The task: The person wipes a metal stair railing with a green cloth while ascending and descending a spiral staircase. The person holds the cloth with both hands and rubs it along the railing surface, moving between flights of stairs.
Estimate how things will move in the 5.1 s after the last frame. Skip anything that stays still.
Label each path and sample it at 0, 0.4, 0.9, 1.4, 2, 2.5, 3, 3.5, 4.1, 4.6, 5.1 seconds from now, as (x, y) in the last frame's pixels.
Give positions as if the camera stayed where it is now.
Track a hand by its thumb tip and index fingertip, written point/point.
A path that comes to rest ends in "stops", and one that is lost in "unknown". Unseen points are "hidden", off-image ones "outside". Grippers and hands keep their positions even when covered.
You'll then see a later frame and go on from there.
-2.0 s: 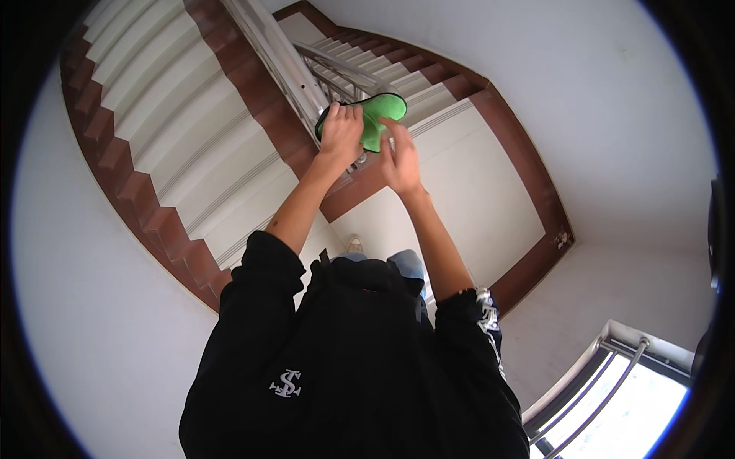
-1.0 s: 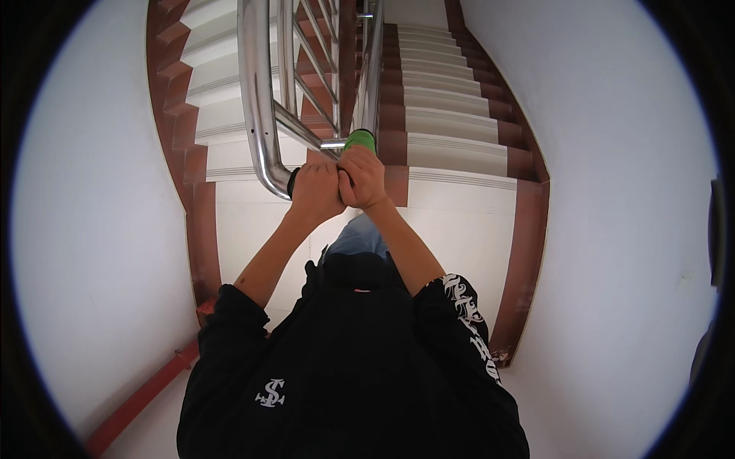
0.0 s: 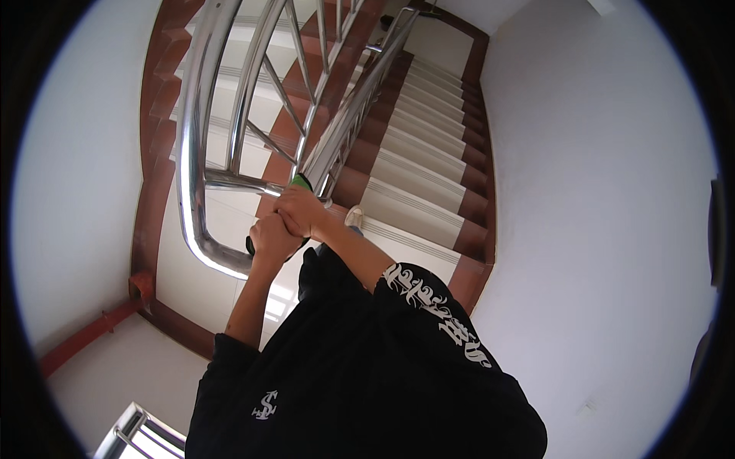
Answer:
green cloth with black trim: (289, 208) (283, 206) (272, 213) (288, 196) (281, 223) (292, 216) (317, 178) (316, 175) (307, 173) (298, 199) (303, 221)
left hand: (296, 232)/(281, 229) (296, 226)/(274, 225) (288, 225)/(267, 229) (301, 210)/(282, 207) (280, 243)/(268, 234) (291, 236)/(283, 225) (321, 190)/(312, 183) (306, 185)/(291, 176) (302, 186)/(286, 175) (279, 206)/(269, 187) (268, 192)/(266, 184)
right hand: (278, 216)/(277, 213) (276, 213)/(280, 211) (267, 216)/(273, 216) (284, 194)/(285, 196) (264, 219)/(272, 219) (286, 209)/(286, 211) (305, 174)/(307, 175) (294, 164)/(299, 167) (310, 192)/(291, 175) (273, 220)/(262, 196) (273, 223)/(274, 194)

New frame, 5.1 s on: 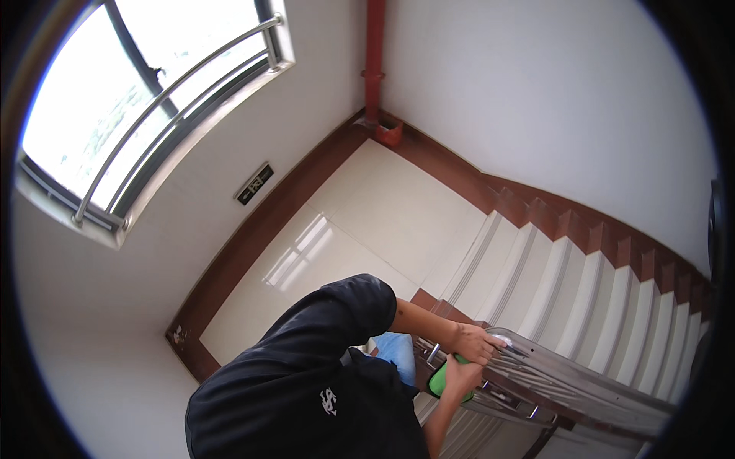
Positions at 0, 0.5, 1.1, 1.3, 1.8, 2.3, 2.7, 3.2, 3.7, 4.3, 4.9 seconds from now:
green cloth with black trim: (446, 379) (434, 368) (441, 346) (444, 353) (444, 368) (443, 358) (449, 357) stops
left hand: (475, 355)/(482, 356) (464, 343)/(466, 357) (474, 347)/(475, 350) (475, 336)/(477, 347) (460, 336)/(472, 347) (452, 332)/(468, 351) (443, 330)/(469, 349) (440, 347)/(458, 359) (443, 349)/(463, 363) (441, 350)/(462, 365) (444, 351)/(468, 367)
right hand: (449, 354)/(471, 358) (438, 339)/(455, 348) (452, 317)/(460, 335) (449, 324)/(457, 339) (454, 338)/(455, 347) (432, 353)/(451, 357) (436, 343)/(452, 357) (435, 354)/(453, 360) (440, 356)/(455, 362) (441, 359)/(459, 365) (441, 356)/(464, 365)

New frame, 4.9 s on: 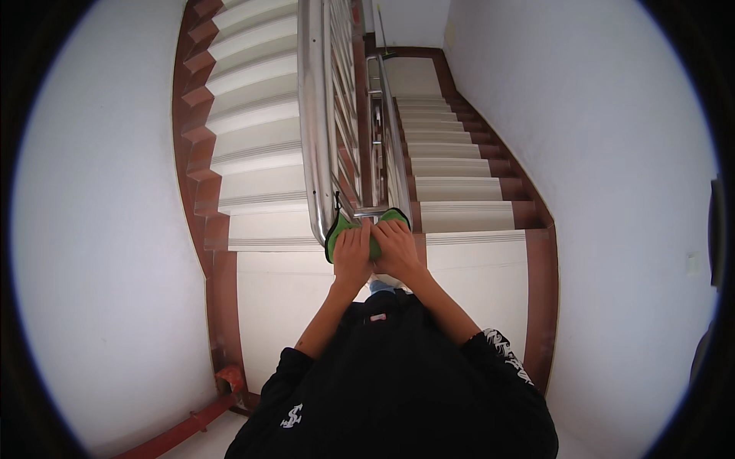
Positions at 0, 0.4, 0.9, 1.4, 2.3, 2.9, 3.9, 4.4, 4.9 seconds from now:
left hand: (369, 250)/(368, 220) (372, 247)/(369, 224) (369, 247)/(368, 229) (368, 244)/(368, 227) (366, 243)/(369, 224) (380, 247)/(379, 224) (385, 238)/(385, 224) stops
right hand: (375, 251)/(369, 225) (370, 231)/(372, 212) (375, 225)/(376, 201) (377, 226)/(373, 211) (384, 212)/(386, 224) (379, 206)/(378, 211) (375, 212)/(378, 202) (376, 211)/(380, 206) (378, 212)/(381, 209)

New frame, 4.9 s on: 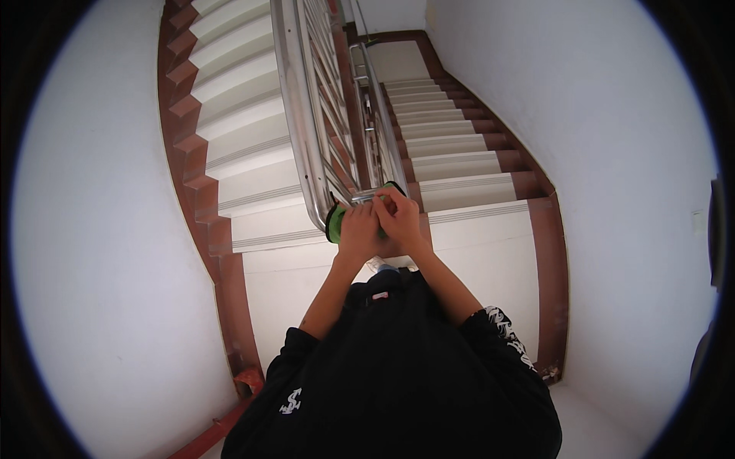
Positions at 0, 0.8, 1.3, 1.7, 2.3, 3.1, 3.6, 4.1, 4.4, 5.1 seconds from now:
left hand: (386, 230)/(380, 208) (383, 227)/(378, 211) (372, 229)/(373, 210) (370, 233)/(369, 213) (370, 233)/(368, 219) stops
right hand: (375, 199)/(378, 196) (378, 205)/(379, 201) (374, 218)/(375, 211) (372, 220)/(373, 214) (370, 221)/(374, 220) stops

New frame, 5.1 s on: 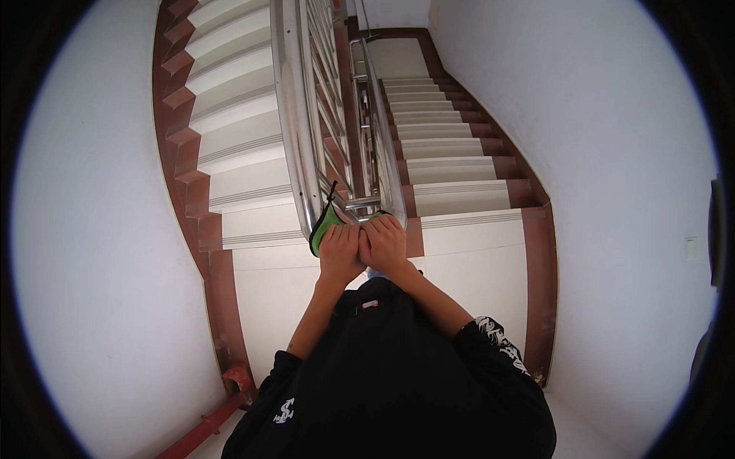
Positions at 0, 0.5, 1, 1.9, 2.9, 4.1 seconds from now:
green cloth with black trim: (347, 232) (347, 232) (347, 233) (352, 233) (347, 215) (357, 240)
left hand: (364, 244)/(360, 232) (364, 244)/(359, 235) (363, 249)/(357, 238) (364, 245)/(356, 233) (364, 231)/(360, 208) (376, 250)/(352, 231)
right hand: (363, 232)/(366, 232) (364, 233)/(365, 230) (367, 230)/(367, 230) (372, 227)/(373, 226) (360, 208)/(363, 205) (359, 218)/(365, 224)

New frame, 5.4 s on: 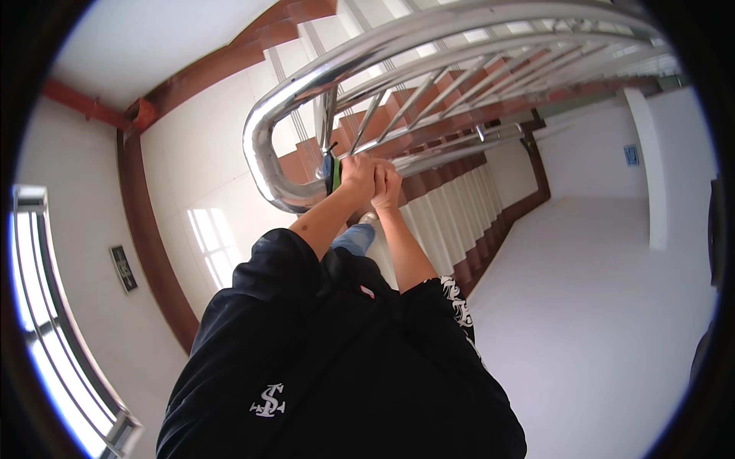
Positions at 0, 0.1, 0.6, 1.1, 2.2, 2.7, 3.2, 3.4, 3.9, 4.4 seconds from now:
green cloth with black trim: (354, 177) (359, 176) (403, 170) (404, 169) (401, 153) (410, 155) (428, 156) (429, 156) (445, 155) (449, 156)
left hand: (374, 183)/(370, 174) (379, 186)/(376, 176) (417, 174)/(416, 167) (416, 171)/(413, 163) (381, 167)/(377, 146) (408, 166)/(408, 146) (425, 165)/(434, 144) (426, 166)/(433, 145) (443, 163)/(450, 143) (447, 163)/(454, 145)
right hand: (379, 163)/(371, 161) (384, 163)/(376, 162) (424, 156)/(415, 158) (424, 151)/(417, 156) (393, 164)/(391, 146) (405, 162)/(404, 152) (422, 156)/(422, 148) (424, 156)/(423, 149) (438, 156)/(439, 148) (442, 156)/(443, 151)

